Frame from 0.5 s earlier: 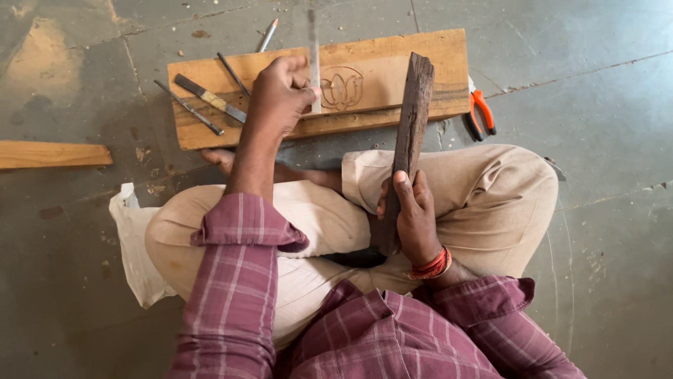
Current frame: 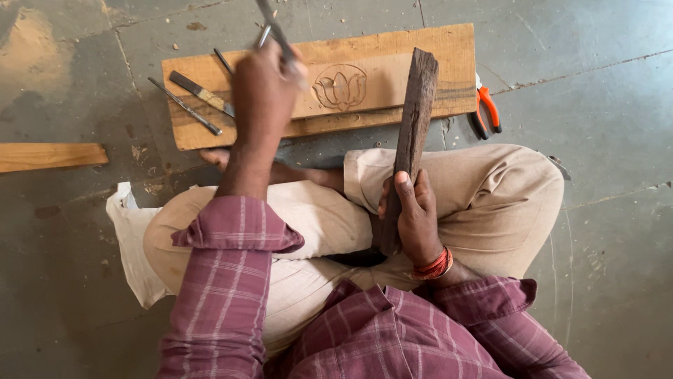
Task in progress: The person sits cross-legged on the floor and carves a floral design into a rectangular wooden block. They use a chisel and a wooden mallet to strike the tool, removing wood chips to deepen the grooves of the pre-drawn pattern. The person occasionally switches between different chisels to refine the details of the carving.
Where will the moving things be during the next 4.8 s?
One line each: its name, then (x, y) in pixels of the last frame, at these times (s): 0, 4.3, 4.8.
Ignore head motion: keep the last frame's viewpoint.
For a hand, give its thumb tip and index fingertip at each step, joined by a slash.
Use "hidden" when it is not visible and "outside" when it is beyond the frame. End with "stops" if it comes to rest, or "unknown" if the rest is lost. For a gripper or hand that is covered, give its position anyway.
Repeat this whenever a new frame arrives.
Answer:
flat steel chisel: (278, 34) (263, 99) (260, 122)
dark wooden mallet stick: (410, 149) hidden (227, 107)
left hand: (298, 61)/(295, 54) (288, 100)/(291, 106) (297, 108)/(292, 112)

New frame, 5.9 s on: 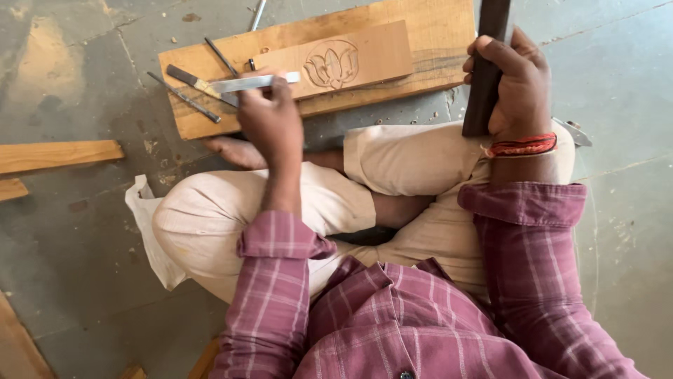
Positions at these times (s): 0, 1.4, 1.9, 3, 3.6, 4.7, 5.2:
flat steel chisel: (256, 82) (300, 116) (303, 117) (325, 117) (299, 117) (332, 118) (258, 96)
dark wooden mallet stick: (491, 47) (292, 221) (302, 200) (331, 153) (309, 193) (493, 67) (475, 65)
left hand: (284, 76)/(277, 74) (311, 98)/(315, 89) (311, 100)/(315, 87) (323, 92)/(327, 79) (309, 97)/(314, 85) (348, 98)/(358, 84) (281, 78)/(283, 65)
right hand: (486, 38)/(482, 35) (347, 238)/(291, 228) (352, 223)/(304, 211) (365, 189)/(333, 154) (355, 219)/(323, 190) (487, 96)/(464, 81) (468, 86)/(450, 89)

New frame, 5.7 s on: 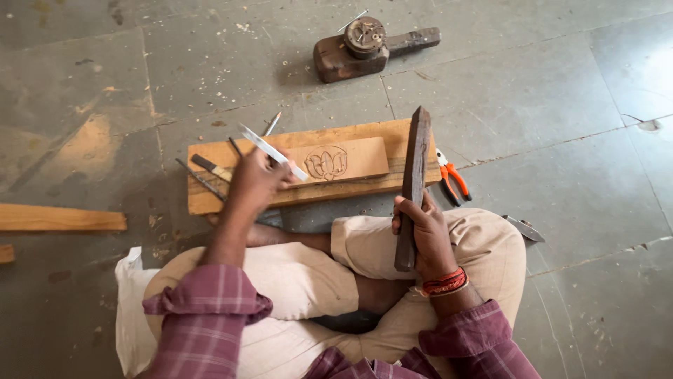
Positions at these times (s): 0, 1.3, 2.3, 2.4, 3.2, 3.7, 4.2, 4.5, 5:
flat steel chisel: (273, 153) (353, 119) (354, 122) (355, 123) (350, 118) (354, 125) (364, 128) (369, 120) (366, 134)
dark wooden mallet stick: (413, 187) (460, 111) (400, 82) (392, 82) (393, 57) (387, 87) (411, 98) (413, 109) (441, 103)
left hand: (293, 161)/(288, 154) (349, 139)/(350, 133) (351, 142)/(352, 136) (352, 143)/(350, 136) (352, 140)/(349, 134) (352, 144)/(349, 136) (358, 149)/(358, 139) (369, 125)/(370, 121) (371, 115)/(370, 112)
right hand: (399, 197)/(401, 198) (437, 151)/(444, 123) (415, 116)/(410, 61) (415, 116)/(406, 60) (402, 93)/(383, 41) (406, 106)/(384, 56) (427, 132)/(416, 80) (428, 145)/(421, 91) (441, 146)/(452, 97)

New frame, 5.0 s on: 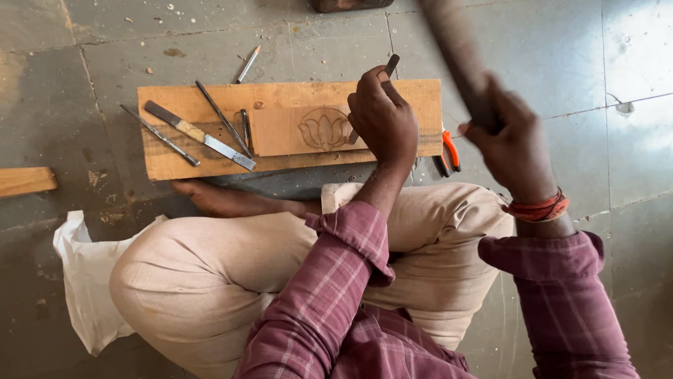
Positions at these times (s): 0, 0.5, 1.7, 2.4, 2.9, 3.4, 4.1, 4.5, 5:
flat steel chisel: (373, 99) (378, 102) (392, 124) (394, 143) (393, 136) (389, 146) (379, 152) (373, 153) (380, 158)
dark wooden mallet stick: (473, 79) (467, 97) (451, 161) (487, 165) (506, 158) (469, 176) (438, 175) (468, 175) (475, 170)
left hand: (384, 77)/(383, 72) (390, 84)/(392, 78) (408, 114)/(412, 111) (430, 132)/(420, 139) (422, 120)/(409, 137) (423, 133)/(408, 148) (413, 145)/(401, 160) (406, 158)/(393, 169) (409, 157)/(394, 167)
right hand: (461, 129)/(488, 74) (459, 142)/(485, 89) (437, 196)/(466, 160) (451, 204)/(482, 168) (455, 207)/(503, 169) (427, 214)/(477, 182) (405, 219)/(453, 187) (420, 218)/(477, 191) (426, 221)/(487, 194)

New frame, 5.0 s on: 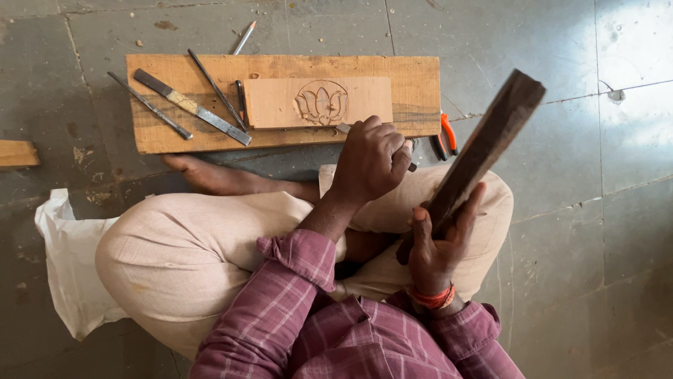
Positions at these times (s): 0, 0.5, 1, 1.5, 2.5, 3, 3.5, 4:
flat steel chisel: (376, 147) (373, 151) (368, 145) (376, 144) (376, 140) (363, 122) (379, 134) (380, 129)
dark wooden mallet stick: (471, 163) (455, 190) (439, 174) (450, 172) (436, 162) (452, 161) (457, 158) (449, 159)
left hand: (405, 147)/(390, 157) (402, 150)/(387, 161) (393, 142)/(378, 159) (410, 138)/(389, 154) (407, 129)/(388, 150) (394, 106)/(381, 136) (412, 116)/(394, 141) (412, 109)/(393, 136)
right hand: (420, 213)/(481, 188) (396, 218)/(456, 197) (398, 211)/(458, 185) (410, 208)/(463, 184) (394, 208)/(447, 179) (410, 201)/(462, 174) (417, 200)/(469, 176) (404, 205)/(457, 176)

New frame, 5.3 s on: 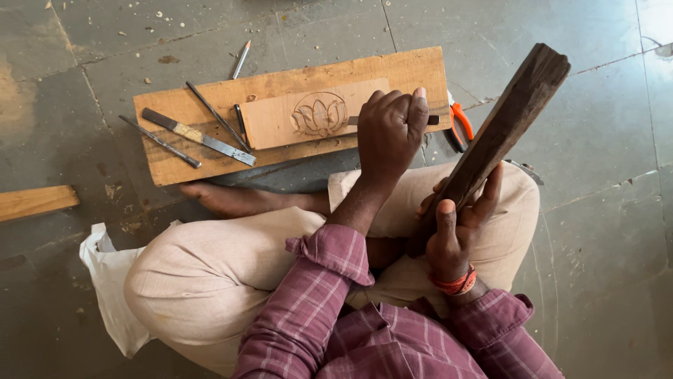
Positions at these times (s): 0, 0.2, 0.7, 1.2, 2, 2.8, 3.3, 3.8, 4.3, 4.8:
flat steel chisel: (393, 120) (393, 119) (391, 121) (394, 116) (278, 98) (346, 59) (360, 66) (366, 69) (359, 69) (356, 66)
dark wooden mallet stick: (488, 149) (447, 149) (465, 150) (465, 143) (460, 151) (452, 147) (463, 132) (488, 68) (458, 58) (493, 67)
left hand: (422, 92)/(408, 122) (419, 90)/(406, 121) (416, 93)/(404, 122) (423, 90)/(410, 119) (263, 77)/(287, 84) (349, 85)/(356, 71) (355, 88)/(361, 77) (352, 93)/(362, 85) (349, 92)/(357, 84) (349, 86)/(356, 77)
right hand: (444, 201)/(497, 165) (431, 198)/(476, 158) (437, 194)/(479, 154) (437, 189)/(482, 149) (448, 182)/(478, 140) (432, 183)/(469, 139) (435, 188)/(481, 122) (454, 97)/(477, 15) (456, 86)/(462, 24) (462, 71)/(481, 61)

